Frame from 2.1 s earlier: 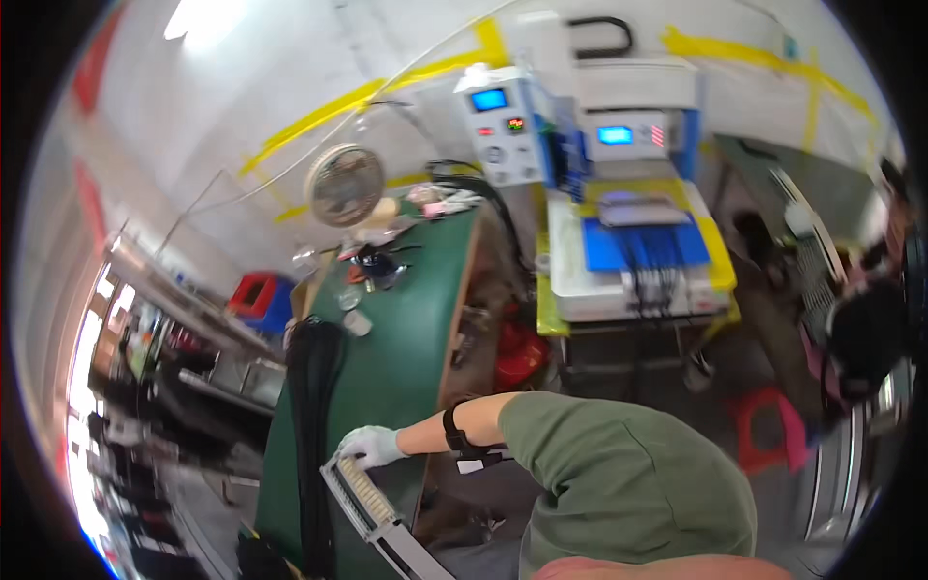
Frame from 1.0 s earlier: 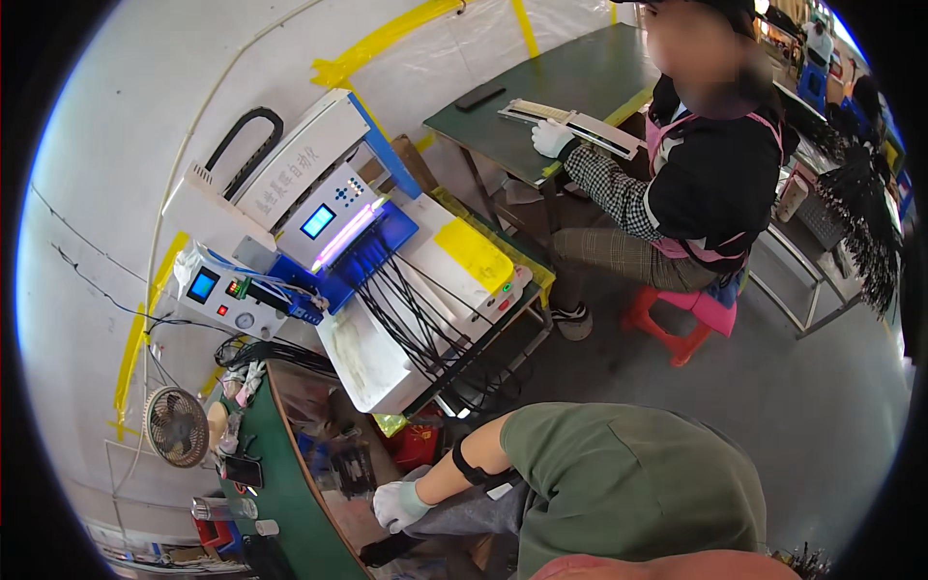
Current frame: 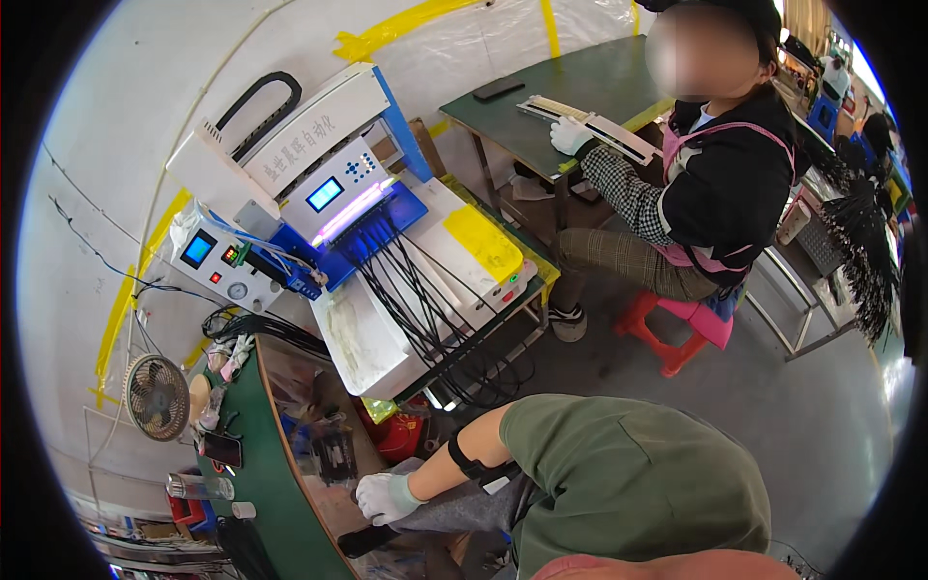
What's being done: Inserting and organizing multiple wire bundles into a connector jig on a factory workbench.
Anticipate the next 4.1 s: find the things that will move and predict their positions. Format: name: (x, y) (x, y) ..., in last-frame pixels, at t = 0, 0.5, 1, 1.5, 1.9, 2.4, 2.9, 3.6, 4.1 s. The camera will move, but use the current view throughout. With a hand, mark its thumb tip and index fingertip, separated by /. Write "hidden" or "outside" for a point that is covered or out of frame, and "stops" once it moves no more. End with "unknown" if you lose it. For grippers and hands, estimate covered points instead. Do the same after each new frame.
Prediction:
left hand: outside outside outside outside outside outside outside (181, 521)/(194, 530) (189, 566)/(202, 574)

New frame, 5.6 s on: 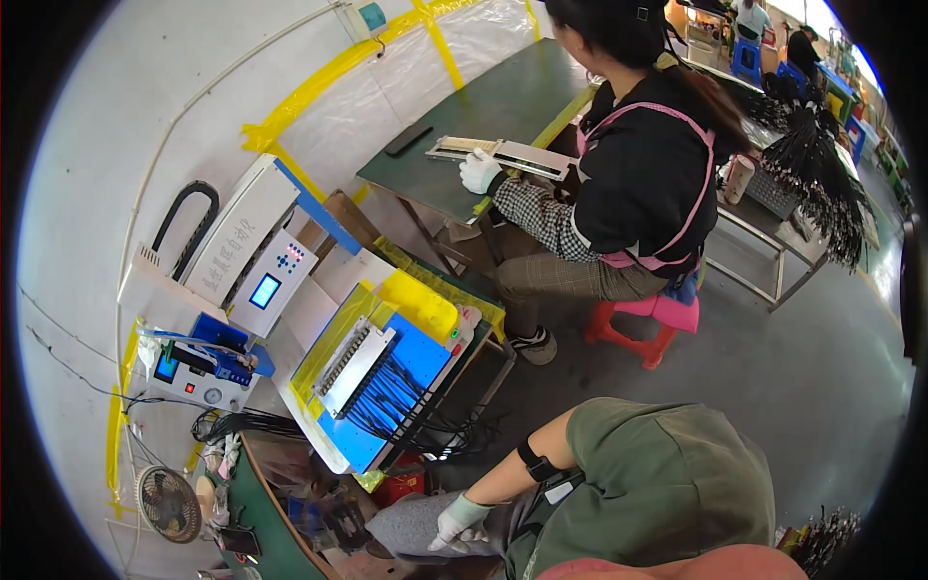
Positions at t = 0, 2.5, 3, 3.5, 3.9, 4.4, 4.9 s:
right hand: (421, 538)/(459, 545) (450, 559)/(477, 562) (303, 530)/(288, 569) outside outside (428, 563)/(413, 558) (425, 563)/(411, 559)

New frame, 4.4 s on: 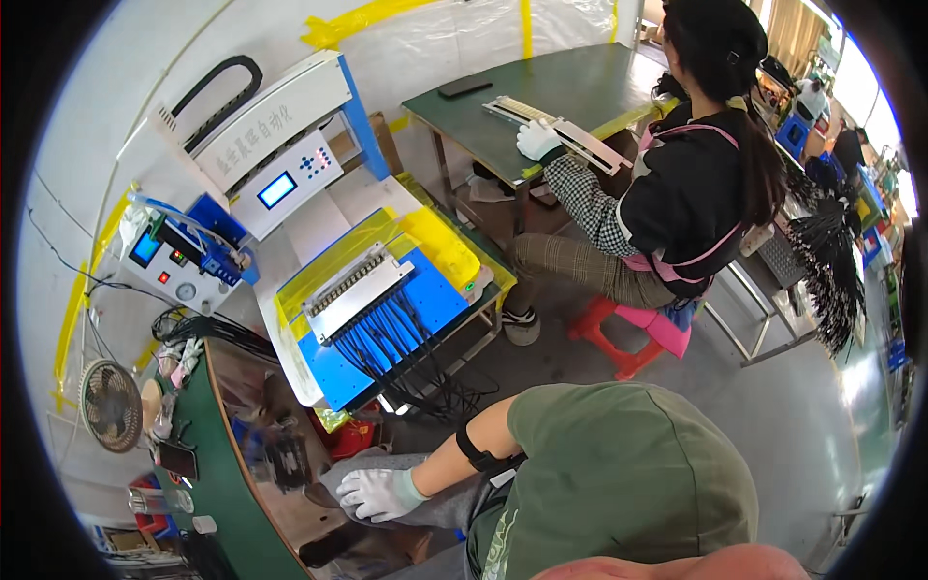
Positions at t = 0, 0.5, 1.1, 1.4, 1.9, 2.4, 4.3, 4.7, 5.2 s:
small looped bundle of black cables: hidden hidden hidden hidden hidden hidden outside (288, 570) (276, 542)
right hand: (379, 521)/(364, 514) (376, 521)/(364, 514) (381, 531)/(358, 529) outside outside unknown

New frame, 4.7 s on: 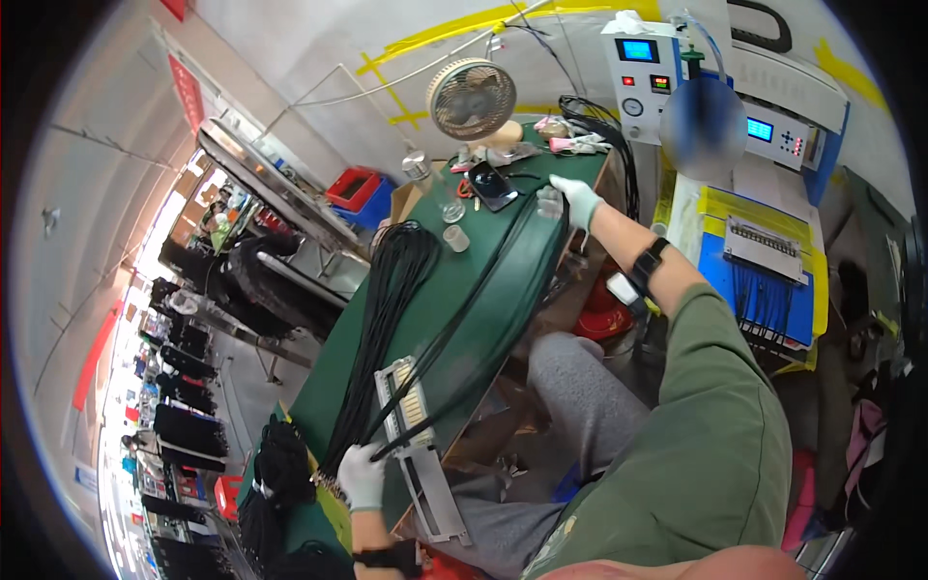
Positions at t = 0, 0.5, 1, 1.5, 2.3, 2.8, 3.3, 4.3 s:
small looped bundle of black cables: (478, 333) (486, 308) (491, 297) (499, 287) (482, 306) (499, 318) (484, 319) (481, 328)
left hand: (385, 455)/(380, 447) (420, 417)/(415, 400) (413, 413)/(405, 398) (427, 358)/(433, 343) (437, 410)/(424, 394) (458, 409)/(446, 398) (452, 407)/(440, 392) (448, 407)/(438, 391)
right hand: (544, 183)/(543, 186) (509, 274)/(514, 249) (503, 272)/(508, 246) unknown

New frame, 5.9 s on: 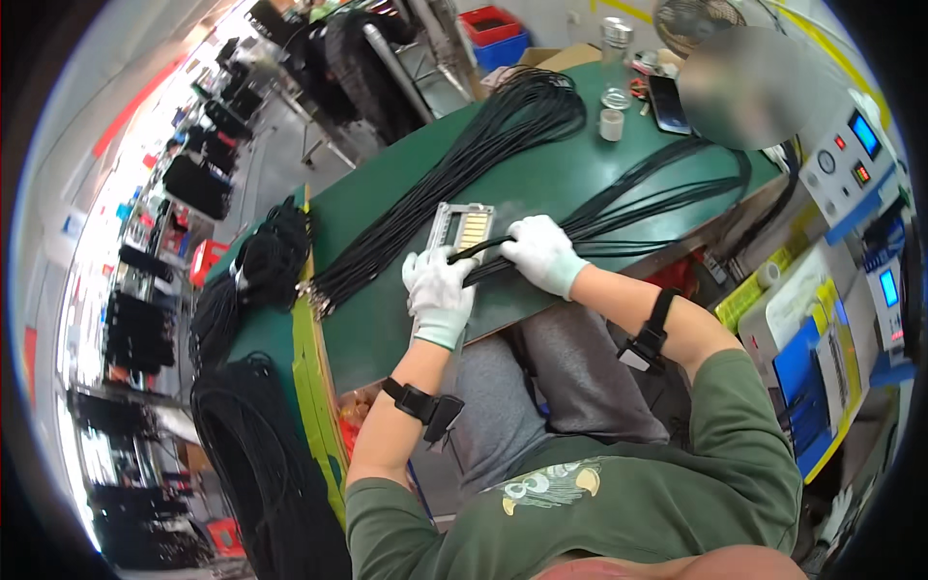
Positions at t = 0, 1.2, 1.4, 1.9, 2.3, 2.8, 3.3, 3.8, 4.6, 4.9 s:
metal connector jig with cream slots: (454, 273) (451, 305) (454, 311) (462, 326) stops
small looped bundle of black cables: (602, 220) (582, 228) (577, 230) (595, 222) (586, 220) (587, 222) (613, 216) (584, 228) (579, 222) (574, 224)
left hand: (468, 280)/(469, 261) (420, 345)/(408, 345) unknown
right hand: (512, 256)/(513, 256) (532, 250)/(511, 238) (524, 252)/(503, 240) (544, 245)/(525, 230) (532, 247)/(520, 227) (532, 269)/(509, 226) (571, 255)/(564, 203) (511, 288)/(499, 246) (505, 260)/(504, 252) (507, 287)/(503, 279)

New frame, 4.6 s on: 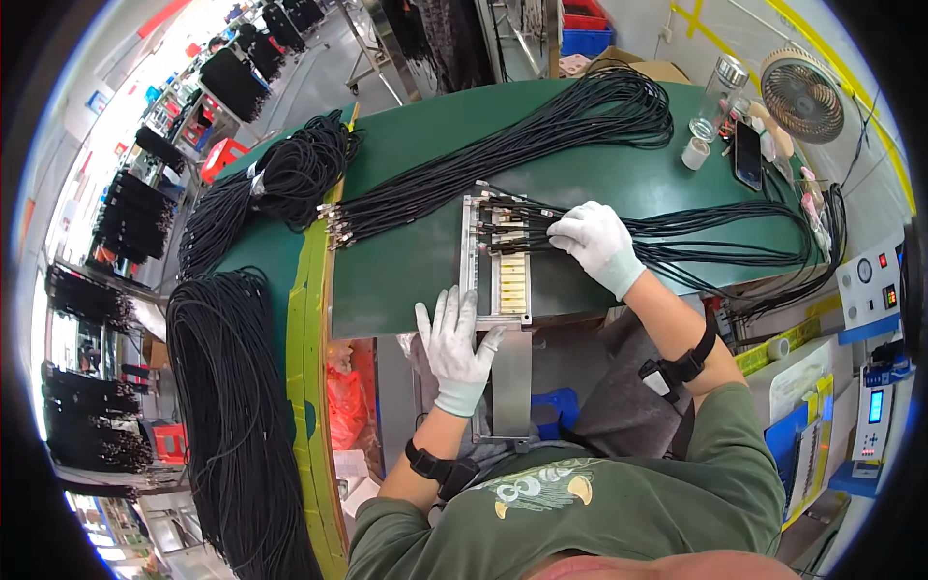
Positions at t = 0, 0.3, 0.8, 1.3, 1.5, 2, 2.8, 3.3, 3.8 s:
left hand: (505, 327)/(471, 294) (489, 315)/(465, 293) (487, 315)/(475, 313) (464, 309)/(458, 295) (461, 309)/(457, 295) (504, 313)/(497, 292) (491, 295)/(479, 299) (511, 312)/(496, 311) (504, 310)/(495, 315)
right hand: (555, 247)/(556, 238) (552, 276)/(549, 266) (531, 310)/(528, 297) (548, 295)/(552, 290) (547, 297)/(550, 293) (541, 306)/(546, 306) (540, 290)/(540, 277) (517, 318)/(517, 305) (518, 322)/(523, 307)

